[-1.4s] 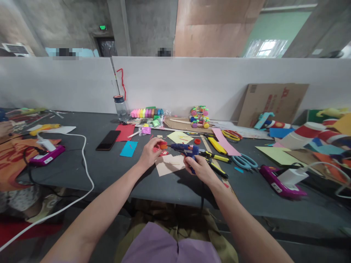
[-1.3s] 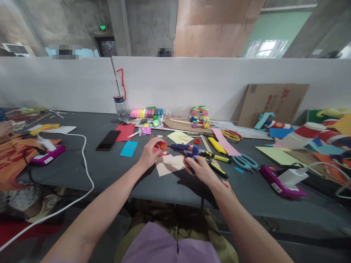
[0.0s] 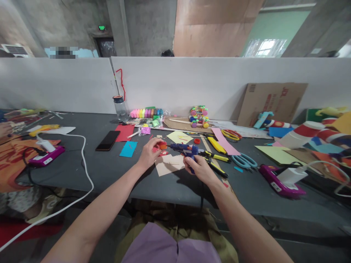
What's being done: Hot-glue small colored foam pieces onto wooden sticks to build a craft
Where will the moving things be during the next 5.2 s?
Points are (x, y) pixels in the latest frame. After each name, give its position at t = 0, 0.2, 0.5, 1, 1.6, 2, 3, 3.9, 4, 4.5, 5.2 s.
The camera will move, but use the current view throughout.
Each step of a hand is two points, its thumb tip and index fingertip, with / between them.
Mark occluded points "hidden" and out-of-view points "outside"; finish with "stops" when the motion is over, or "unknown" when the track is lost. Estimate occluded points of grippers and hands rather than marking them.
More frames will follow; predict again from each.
blue hot glue gun: (186, 150) (187, 150) (186, 150) (186, 150) (186, 150) (186, 150) (186, 150) (189, 148) (184, 149) (128, 151) (127, 157)
orange and red round piece: (162, 145) (163, 146) (163, 146) (163, 147) (162, 147) (162, 147) (162, 146) (161, 144) (152, 137) (116, 130) (162, 143)
left hand: (160, 150)/(164, 143) (161, 150)/(164, 143) (162, 150)/(165, 143) (163, 150)/(165, 144) (162, 150)/(164, 143) (161, 150)/(165, 143) (161, 149)/(164, 143) (160, 147)/(161, 140) (154, 140)/(151, 133) (119, 133)/(111, 125) (164, 148)/(162, 140)
right hand: (184, 157)/(188, 167) (184, 156)/(189, 167) (184, 156)/(188, 167) (184, 157)/(188, 167) (184, 157)/(188, 168) (184, 157)/(188, 168) (184, 157)/(189, 168) (186, 154)/(184, 161) (181, 154)/(181, 161) (128, 158)/(136, 152) (177, 159)/(178, 160)

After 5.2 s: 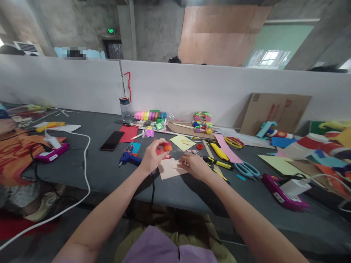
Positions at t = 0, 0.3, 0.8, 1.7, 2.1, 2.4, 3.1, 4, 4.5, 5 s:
orange and red round piece: (167, 147) (170, 156) (171, 160) stops
short thin wooden stick: (177, 168) (176, 169) (178, 161) stops
left hand: (168, 151)/(167, 143) (170, 159)/(171, 152) (168, 164)/(174, 159) (169, 164)/(175, 159) (170, 165)/(175, 161) (173, 168)/(175, 162) (173, 170)/(175, 163) (174, 170)/(174, 162) (174, 169)/(175, 162) (173, 165)/(174, 160)

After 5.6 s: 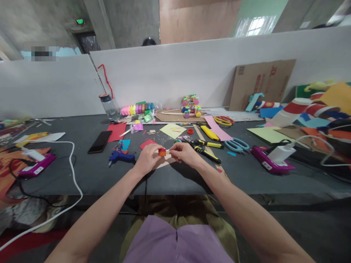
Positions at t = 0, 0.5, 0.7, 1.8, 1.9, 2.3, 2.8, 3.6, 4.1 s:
right hand: (169, 152)/(171, 153) (169, 151)/(171, 152) (169, 151)/(171, 152) (173, 150)/(177, 155) (174, 150)/(177, 156) (175, 149)/(175, 150) (173, 154)/(172, 152) stops

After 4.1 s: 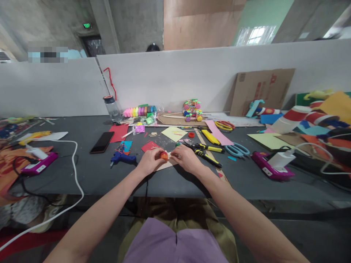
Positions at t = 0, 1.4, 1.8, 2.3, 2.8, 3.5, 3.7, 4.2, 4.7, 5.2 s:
green round piece: (178, 145) (178, 145) (178, 145) (178, 145) (179, 146) (179, 147) (180, 149) (181, 152) (180, 150) hidden
right hand: (172, 157)/(172, 157) (181, 148)/(176, 149) (182, 148)/(177, 149) (186, 143)/(182, 143) (183, 147)/(177, 142) (182, 148)/(177, 143) (185, 151)/(177, 144) (182, 155)/(180, 148) (178, 154)/(176, 147) (172, 157)/(172, 157)

